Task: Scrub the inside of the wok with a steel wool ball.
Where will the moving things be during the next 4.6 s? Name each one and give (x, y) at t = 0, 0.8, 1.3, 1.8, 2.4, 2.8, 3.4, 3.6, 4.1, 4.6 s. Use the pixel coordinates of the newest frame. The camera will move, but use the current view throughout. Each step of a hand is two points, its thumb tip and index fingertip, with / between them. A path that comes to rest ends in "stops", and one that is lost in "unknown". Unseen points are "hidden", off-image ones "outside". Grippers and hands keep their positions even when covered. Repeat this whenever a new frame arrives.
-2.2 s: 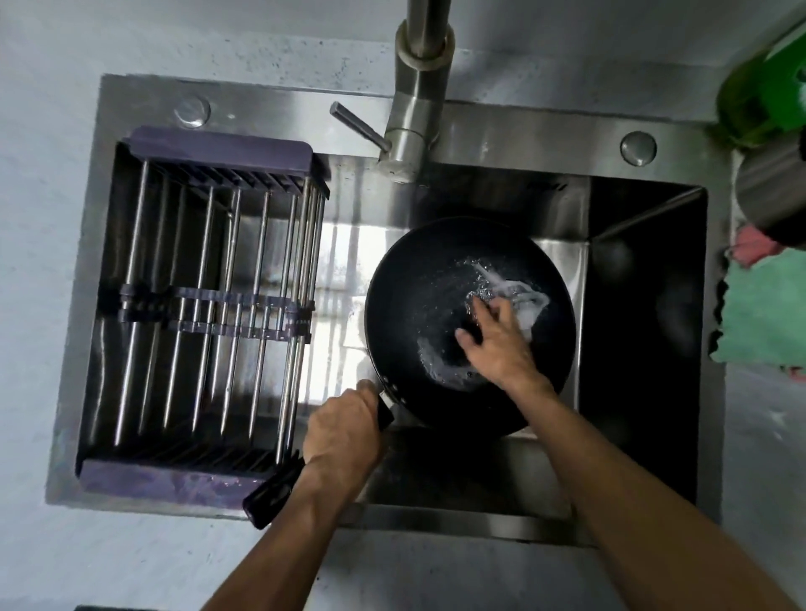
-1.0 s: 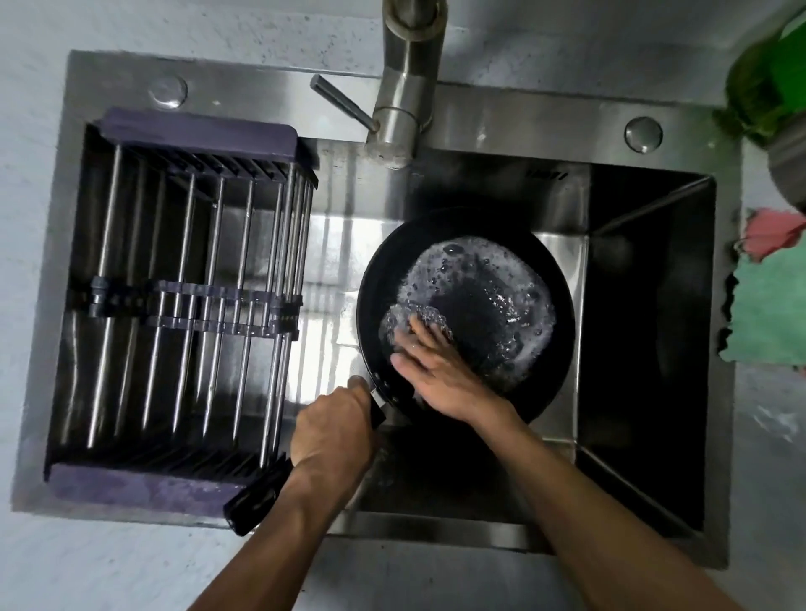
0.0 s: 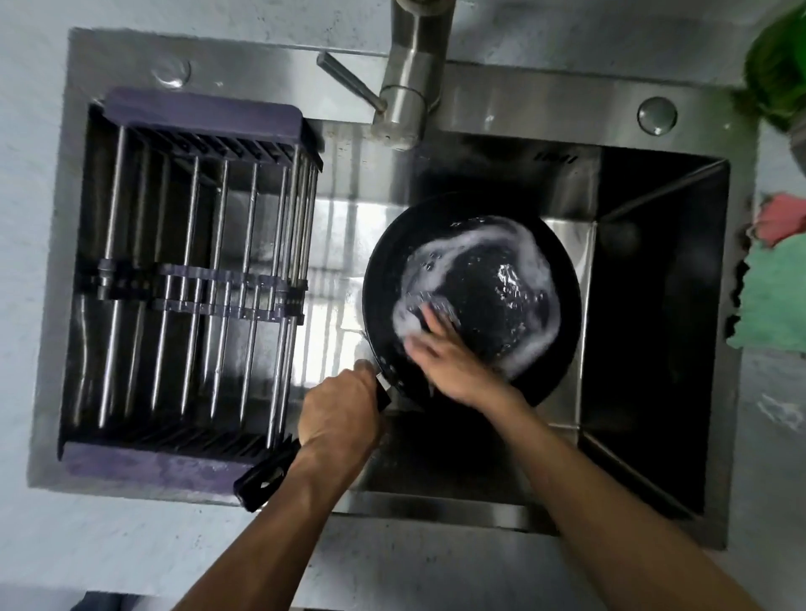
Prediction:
steel wool ball: (432, 315) (456, 259) (428, 308) (467, 225) (440, 301) (483, 328) (435, 283) (419, 315) (494, 280) (414, 315)
right hand: (414, 322)/(412, 306) (444, 302)/(446, 280) (404, 331)/(402, 304) (447, 267)/(456, 234) (447, 325)/(446, 298) (467, 362)/(464, 344) (436, 305)/(437, 289) (408, 319)/(407, 298) (462, 298)/(464, 283) (413, 316)/(407, 301)

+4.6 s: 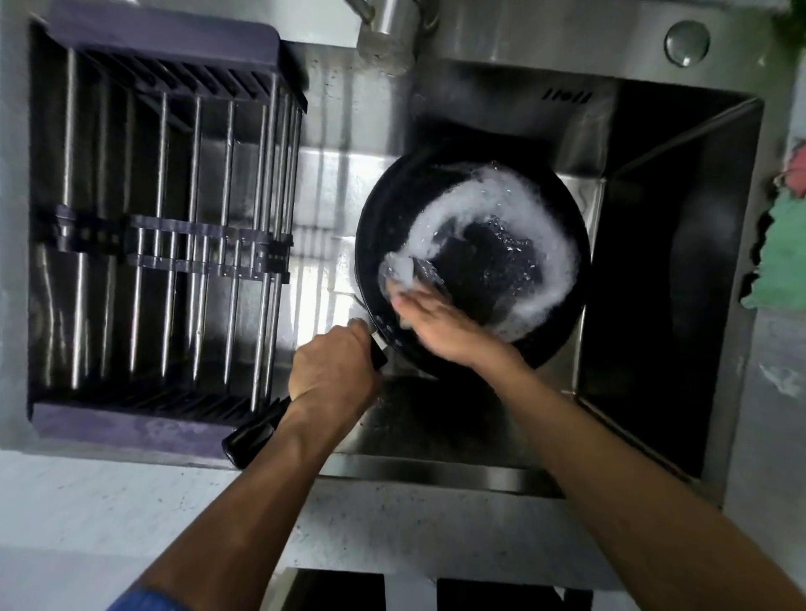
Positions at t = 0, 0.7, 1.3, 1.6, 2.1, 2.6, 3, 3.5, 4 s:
steel wool ball: (408, 276) (398, 226) (391, 260) (438, 288) (508, 187) (460, 321) (440, 273) (418, 297) (459, 187)
right hand: (407, 276)/(401, 261) (405, 254)/(397, 237) (388, 286)/(381, 271) (401, 285)/(398, 258) (472, 223)/(482, 194) (452, 319)/(451, 301) (449, 308)/(444, 295) (401, 317)/(399, 293) (438, 229)/(453, 201)

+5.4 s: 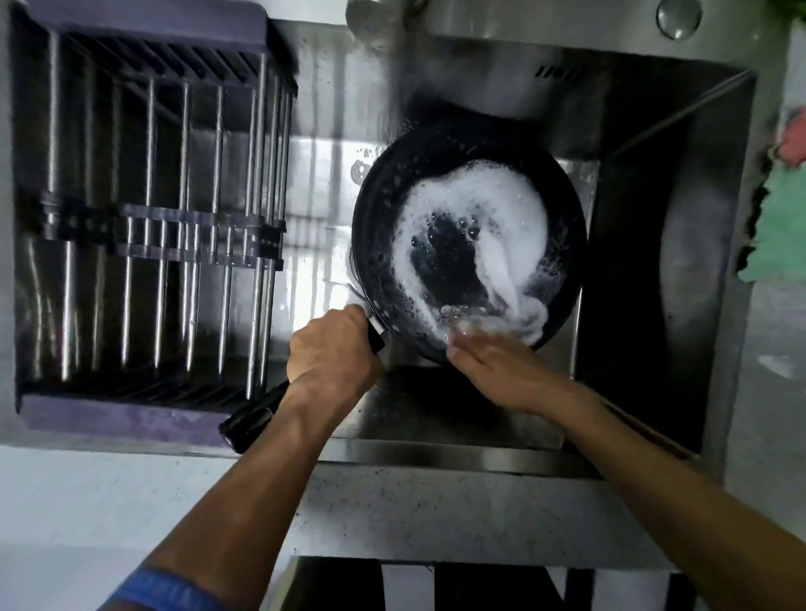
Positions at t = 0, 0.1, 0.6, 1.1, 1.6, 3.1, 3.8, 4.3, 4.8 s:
steel wool ball: (470, 326) (406, 305) (461, 341) (443, 241) (391, 190) (459, 208) (393, 193) (395, 181) (432, 167)
right hand: (428, 334)/(420, 318) (424, 327)/(413, 314) (446, 345)/(439, 342) (432, 285)/(428, 255) (403, 229)/(400, 186) (439, 231)/(443, 204) (392, 202)/(401, 184) (364, 208)/(375, 181) (427, 223)/(430, 185)

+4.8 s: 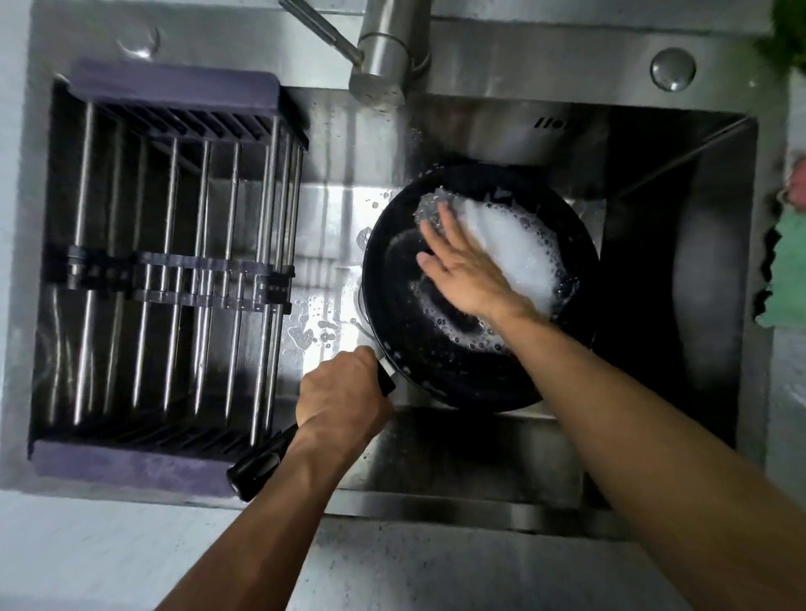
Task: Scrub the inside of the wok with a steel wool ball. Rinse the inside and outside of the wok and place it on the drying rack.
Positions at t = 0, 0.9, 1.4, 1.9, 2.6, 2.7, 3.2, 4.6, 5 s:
steel wool ball: (437, 210) (427, 352) (473, 361) (552, 294) (576, 294) (550, 308) (525, 289) hidden hidden
steel pull-out faucet spray head: hidden hidden outside outside outside (739, 149) outside stops
steel faucet lever: (321, 29) (321, 29) (321, 29) (321, 29) (321, 29) (321, 29) (334, 68) (325, 66) (325, 66)
right hand: (432, 264)/(436, 227) (421, 368)/(416, 352) (444, 370)/(436, 349) (560, 334)/(540, 318) (597, 340)/(582, 290) (574, 351)/(560, 308) (520, 327)/(517, 296) (544, 207)/(513, 225) (585, 173)/(549, 196)

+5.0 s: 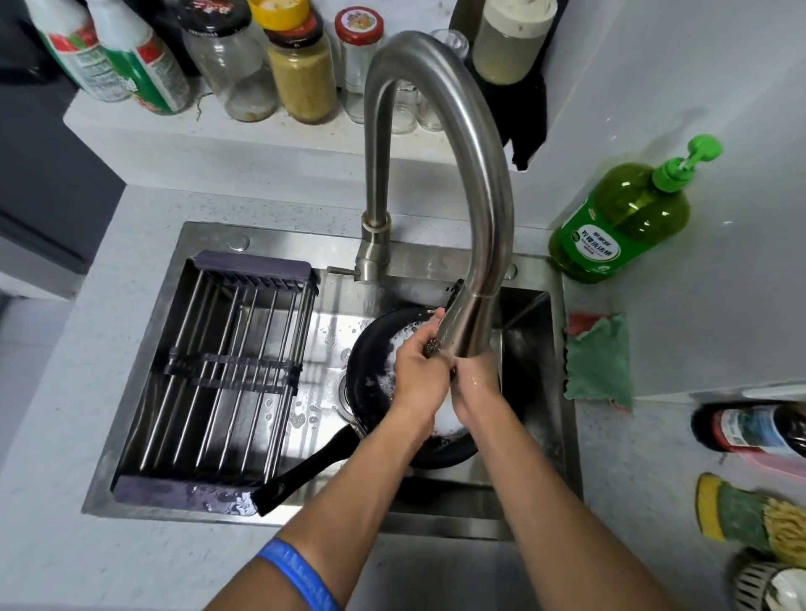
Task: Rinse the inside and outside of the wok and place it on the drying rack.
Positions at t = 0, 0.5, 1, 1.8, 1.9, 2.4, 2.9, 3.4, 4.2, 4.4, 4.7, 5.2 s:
steel wool ball: hidden hidden (473, 362) (575, 296) (573, 307) stops
steel pull-out faucet spray head: (466, 324) (466, 324) (466, 324) (466, 324) (466, 324) (466, 324) (466, 324) (466, 324) (423, 344) (414, 333) (423, 302) (437, 299)
left hand: (448, 355)/(457, 338) (478, 351)/(490, 368) (446, 343)/(461, 338) (463, 338)/(474, 349) (462, 328)/(471, 336) (453, 357)/(445, 339) unknown
right hand: (445, 323)/(433, 331) (463, 343)/(441, 353) (467, 341)/(466, 337) (571, 305)/(559, 306) (491, 338)/(476, 334) unknown

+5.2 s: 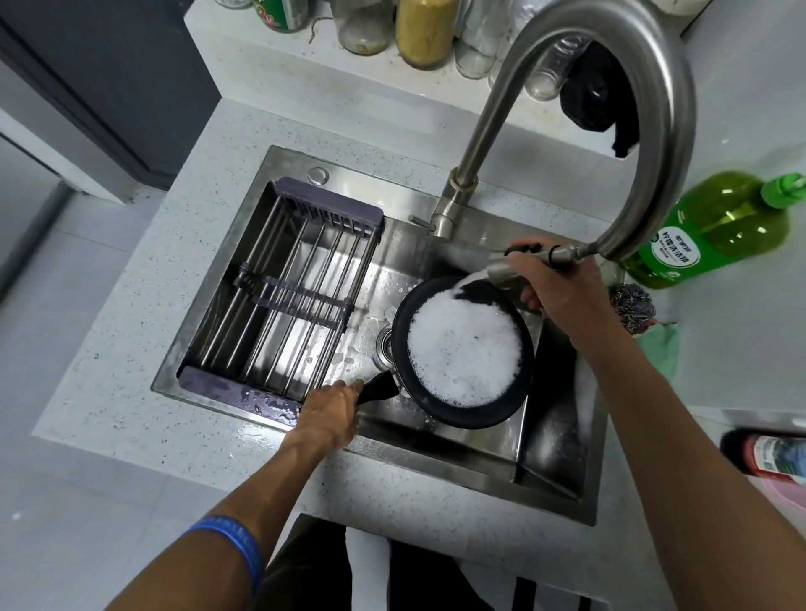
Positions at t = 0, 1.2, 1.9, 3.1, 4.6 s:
steel pull-out faucet spray head: (519, 265) (566, 320) (542, 304) (517, 296) (571, 329)
left hand: (358, 405)/(364, 375) (359, 407)/(362, 385) (399, 391)/(378, 372) (391, 402)/(372, 387) (390, 399)/(371, 384)
right hand: (512, 257)/(509, 251) (541, 306)/(568, 326) (529, 288)/(547, 312) (504, 280)/(503, 294) (549, 311)/(571, 331)

